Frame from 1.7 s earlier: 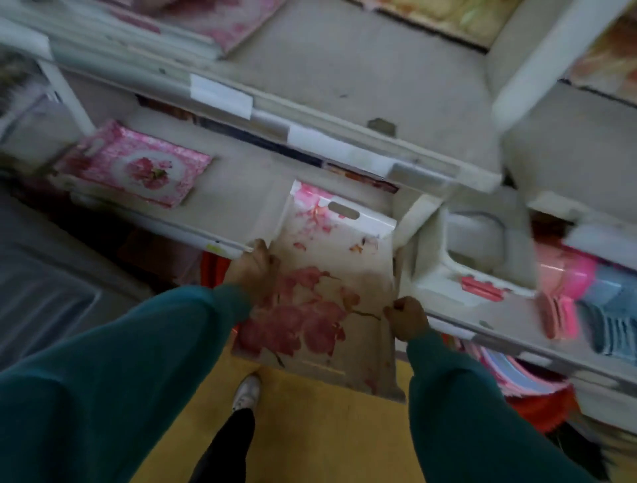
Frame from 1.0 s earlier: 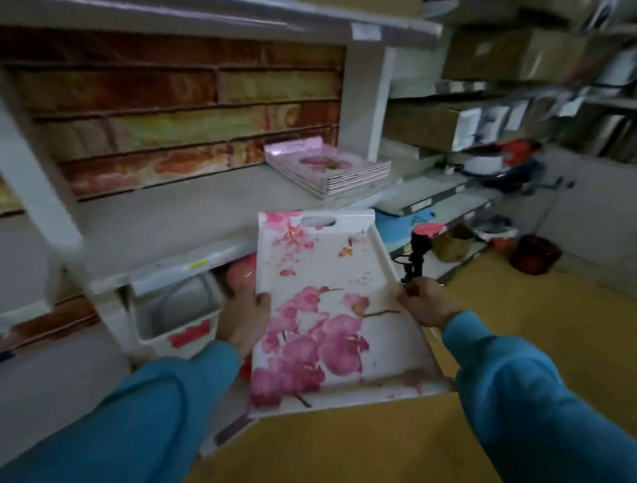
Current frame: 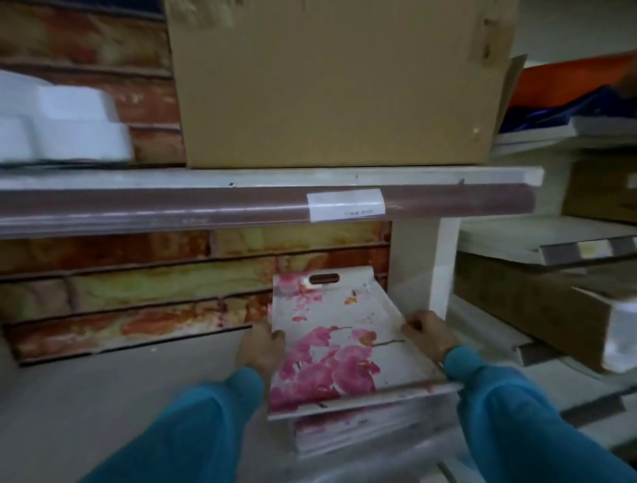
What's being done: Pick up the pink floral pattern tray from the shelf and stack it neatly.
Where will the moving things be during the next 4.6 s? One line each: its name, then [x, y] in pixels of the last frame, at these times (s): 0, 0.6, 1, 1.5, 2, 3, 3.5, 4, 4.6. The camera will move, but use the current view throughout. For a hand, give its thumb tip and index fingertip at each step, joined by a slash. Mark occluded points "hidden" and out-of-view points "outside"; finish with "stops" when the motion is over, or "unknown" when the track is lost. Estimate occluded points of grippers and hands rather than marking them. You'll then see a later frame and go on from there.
white tray with pink orchids: [343, 344] [341, 359] [330, 356] [330, 356] hidden hidden hidden hidden hidden
left hand: [278, 333]/[277, 333] [283, 352]/[275, 354] [281, 361]/[270, 367] outside unknown
right hand: [402, 326]/[405, 329] [391, 337]/[396, 341] [398, 342]/[400, 347] [106, 412]/[98, 423] unknown

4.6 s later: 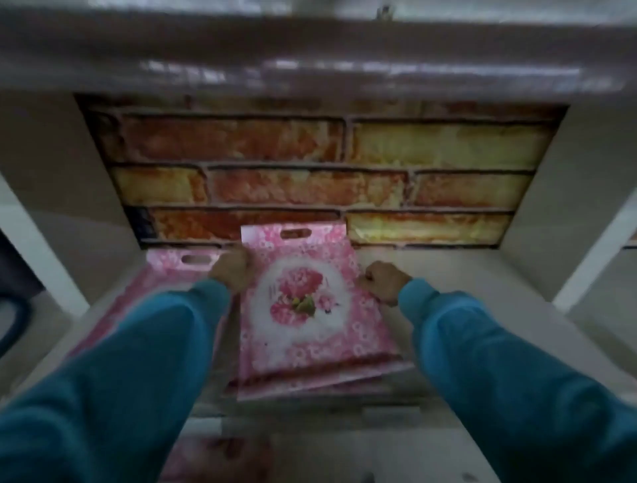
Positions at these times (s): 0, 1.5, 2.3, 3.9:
pink floral tray: [302, 299] [288, 297] [288, 297] hidden
pink floral tray: [154, 294] [162, 318] [170, 292] [307, 301]
left hand: [251, 269]/[245, 264] [105, 311]/[96, 298] [101, 292]/[96, 289] [207, 359]/[191, 385]
right hand: [357, 280]/[372, 290] [219, 311]/[233, 323] [230, 289]/[237, 297] [267, 349]/[285, 371]

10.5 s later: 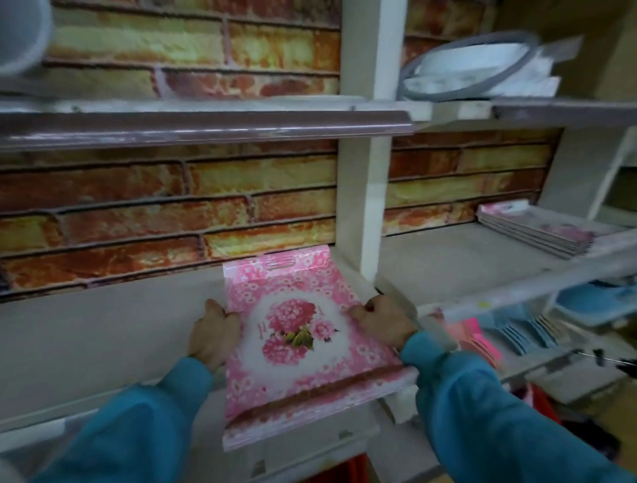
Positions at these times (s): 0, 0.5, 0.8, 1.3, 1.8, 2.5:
pink floral tray: [296, 334] [493, 304] [515, 266] [497, 238] [483, 243] [479, 248]
left hand: [234, 315]/[228, 319] [426, 276]/[418, 278] [462, 244]/[461, 244] [460, 229]/[451, 234] [451, 238]/[449, 240] [449, 239]/[441, 246]
right hand: [347, 305]/[360, 318] [557, 284]/[582, 304] [565, 251]/[579, 267] [529, 225]/[542, 234] [507, 231]/[513, 239] [509, 233]/[509, 241]

